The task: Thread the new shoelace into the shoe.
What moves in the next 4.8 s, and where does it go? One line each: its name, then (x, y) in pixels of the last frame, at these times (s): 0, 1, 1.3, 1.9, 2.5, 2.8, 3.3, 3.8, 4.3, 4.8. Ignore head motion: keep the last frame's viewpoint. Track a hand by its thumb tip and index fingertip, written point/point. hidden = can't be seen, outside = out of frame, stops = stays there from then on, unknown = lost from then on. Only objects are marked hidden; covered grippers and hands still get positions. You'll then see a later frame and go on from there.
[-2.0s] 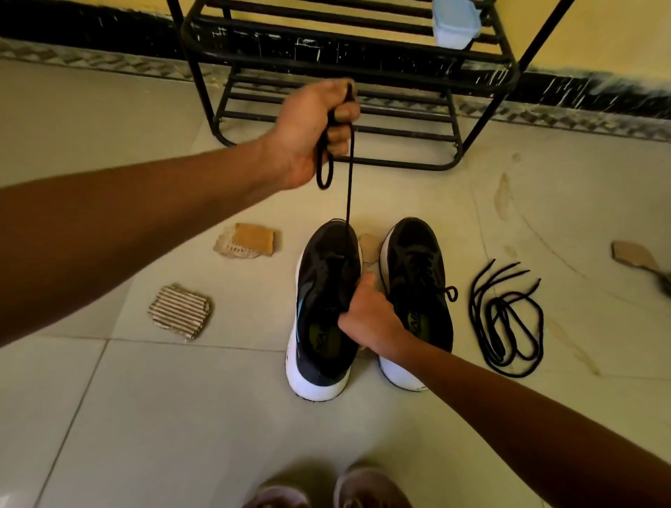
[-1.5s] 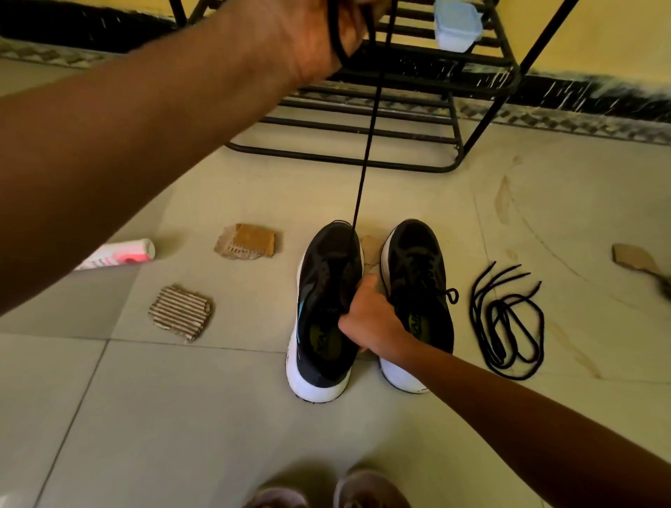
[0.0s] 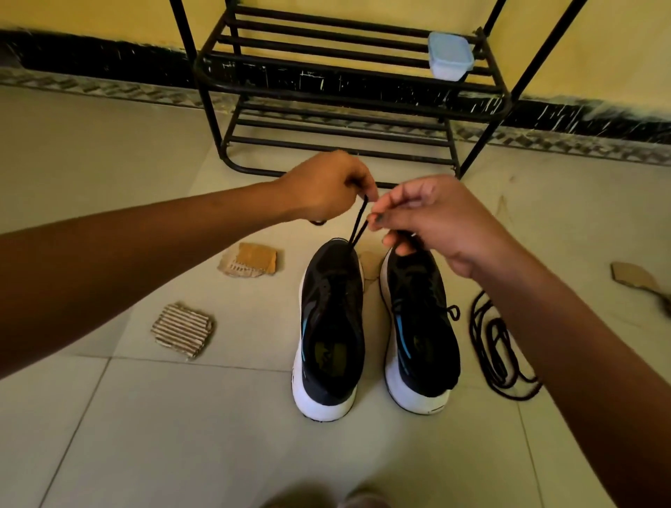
black shoelace: (361, 222) (405, 186) (389, 226) (365, 227) (374, 228) (393, 245) (377, 224) (401, 230) (364, 301) (373, 309)
left hand: (349, 186)/(376, 196) (368, 75)/(387, 114) (375, 85)/(411, 113) (392, 118)/(391, 157) (398, 150)/(403, 180) (394, 163)/(390, 194) (332, 290)/(331, 263) (334, 266)/(337, 268) (336, 257)/(332, 254) (345, 276)/(339, 260)
right hand: (370, 220)/(369, 213) (481, 8)/(457, 10) (426, 103)/(408, 118) (400, 213)/(386, 184) (418, 145)/(415, 133) (393, 159)/(392, 133) (413, 135)/(404, 133) (456, 136)/(445, 138) (335, 313)/(336, 319) (361, 275)/(361, 281)

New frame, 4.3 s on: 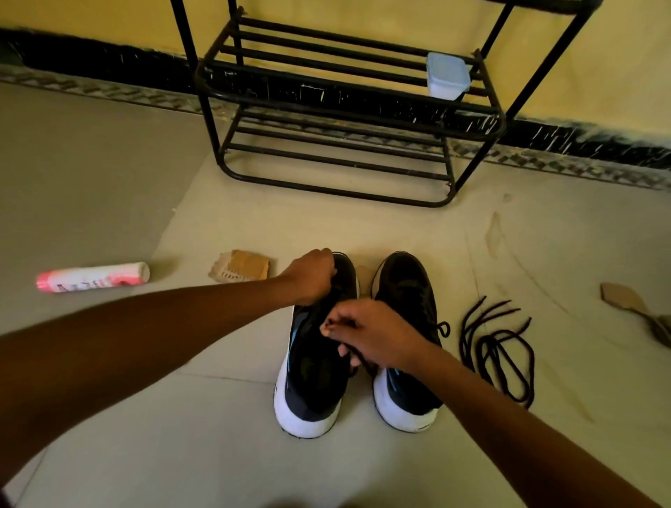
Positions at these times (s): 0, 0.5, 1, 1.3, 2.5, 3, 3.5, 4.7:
black shoelace: (354, 314) (362, 325) (401, 232) (464, 207) (374, 290) (374, 302) (376, 315) (517, 137)
black sneaker with white sole: (318, 346) (321, 346) (323, 346) (324, 347) (328, 349) (328, 349) (327, 350) (340, 327)
left hand: (329, 268)/(324, 265) (336, 289)/(331, 272) (339, 324)/(335, 278) (340, 324)/(335, 279) (346, 288)/(349, 284) (336, 268)/(338, 273) (333, 314)/(342, 277) (350, 343)/(339, 276)
right hand: (323, 327)/(325, 333) (352, 289)/(351, 295) (449, 141)/(441, 143) outside/(608, 32) (331, 359)/(340, 367) (312, 370)/(323, 378) (365, 278)/(366, 287) outside

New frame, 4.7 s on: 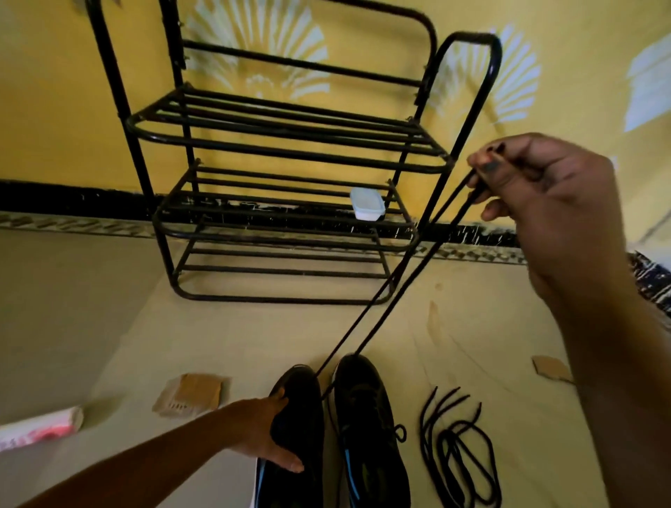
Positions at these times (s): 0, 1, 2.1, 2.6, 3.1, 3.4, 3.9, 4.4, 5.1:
black shoelace: (393, 288) (359, 293) (336, 402) (363, 387) (397, 311) (444, 278) (409, 284) (325, 362) (305, 377)
black sneaker with white sole: (292, 452) (306, 480) (305, 476) (305, 476) (308, 477) (313, 459) (312, 479) (307, 474) (307, 474)
left hand: (305, 469)/(293, 388) (316, 417)/(320, 395) (301, 395)/(299, 401) (322, 457)/(315, 389) (328, 472)/(313, 389) (327, 471)/(315, 389) (339, 421)/(331, 396) (307, 357)/(311, 369) (266, 363)/(280, 375)
right hand: (478, 152)/(471, 159) (419, 142)/(411, 146) (294, 500)/(307, 506) (367, 338)/(366, 346) (468, 194)/(464, 206) (567, 130)/(541, 145) (505, 119)/(493, 128) (354, 341)/(364, 315) (302, 420)/(306, 406)

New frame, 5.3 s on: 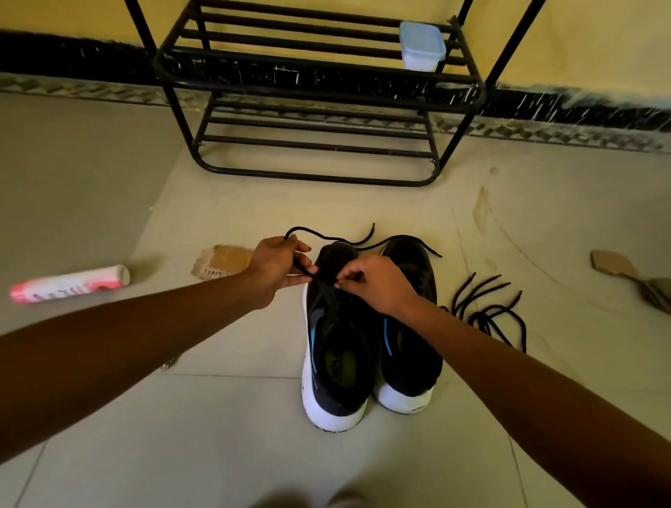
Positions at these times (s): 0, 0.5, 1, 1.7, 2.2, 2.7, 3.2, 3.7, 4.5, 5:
black shoelace: (335, 251) (337, 264) (349, 236) (362, 241) (334, 240) (328, 245) (330, 244) (331, 245) (334, 244) (337, 245)
left hand: (293, 237)/(309, 249) (286, 253)/(292, 255) (349, 231)/(349, 171) (304, 263)/(305, 262) (316, 269)/(310, 258) (324, 286)/(316, 268) (325, 284)/(319, 270) (331, 280)/(320, 277) (325, 285)/(317, 275) (338, 325)/(318, 300)
right hand: (336, 284)/(336, 278) (375, 237)/(368, 235) (349, 202)/(340, 219) (424, 217)/(424, 227) (321, 299)/(333, 278) (326, 300)/(347, 276) (327, 297)/(346, 276) (335, 287)/(342, 280) (335, 287)/(346, 275) (350, 287)/(357, 272)

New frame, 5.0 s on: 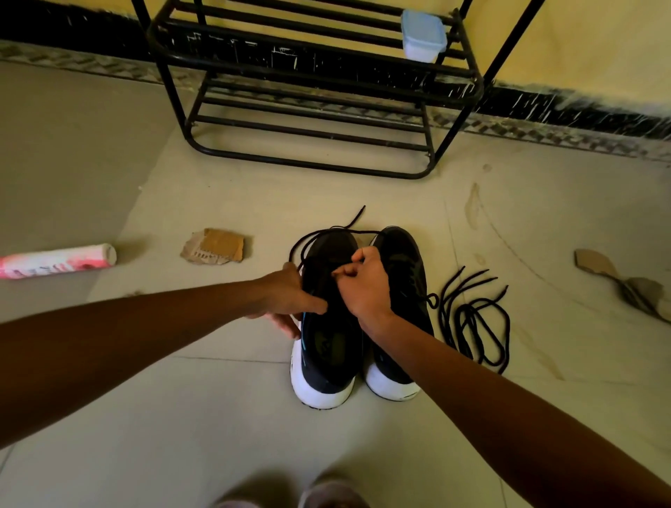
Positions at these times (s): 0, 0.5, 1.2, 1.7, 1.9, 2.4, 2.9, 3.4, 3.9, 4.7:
black shoelace: (330, 233) (398, 256) (335, 267) (356, 273) (361, 278) (328, 277) (319, 238) (337, 216) (330, 211) (344, 231)
black sneaker with white sole: (328, 319) (321, 319) (320, 323) (319, 324) (325, 331) stops
left hand: (328, 311)/(309, 286) (302, 318)/(298, 319) (304, 323)/(302, 324) (299, 324)/(300, 324) (305, 329)/(306, 328) (310, 265)/(310, 254) (327, 207)/(335, 212) (341, 181)/(362, 172) (304, 177)/(311, 166) (327, 287)/(330, 286)
right hand: (342, 274)/(349, 259) (534, 228)/(546, 220) (344, 274)/(338, 263) (412, 261)/(423, 256) (420, 266)/(435, 264) (358, 342)/(358, 340) (321, 315)/(335, 303) (335, 250)/(313, 235) (366, 264)/(373, 276) (342, 283)/(352, 265)

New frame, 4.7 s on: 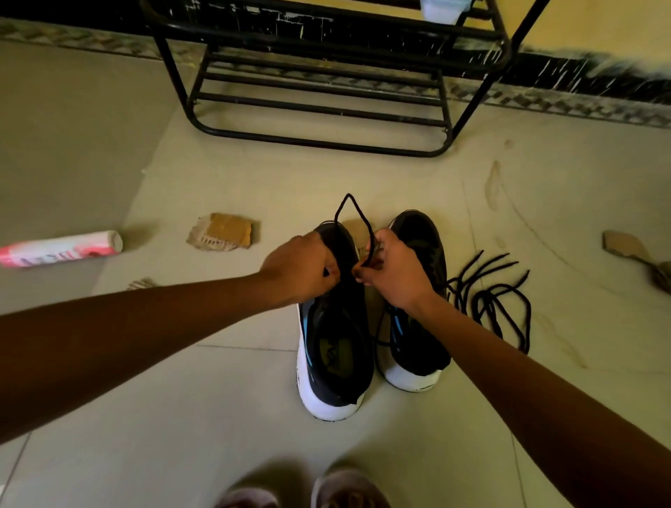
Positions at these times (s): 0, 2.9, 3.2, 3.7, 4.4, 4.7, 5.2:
black shoelace: (356, 215) (271, 283) (273, 274) (318, 274) (325, 279) (332, 275) (339, 276)
left hand: (338, 274)/(341, 273) (240, 220)/(242, 221) (294, 229)/(297, 230) (313, 275)/(317, 269) (318, 276)/(325, 270) (316, 274)/(325, 272) (338, 280)/(318, 272)
right hand: (354, 269)/(365, 251) (336, 317)/(356, 267) (315, 282)/(330, 261) (321, 293)/(341, 268) (326, 287)/(342, 270) (331, 290)/(341, 270) (336, 285)/(344, 269)

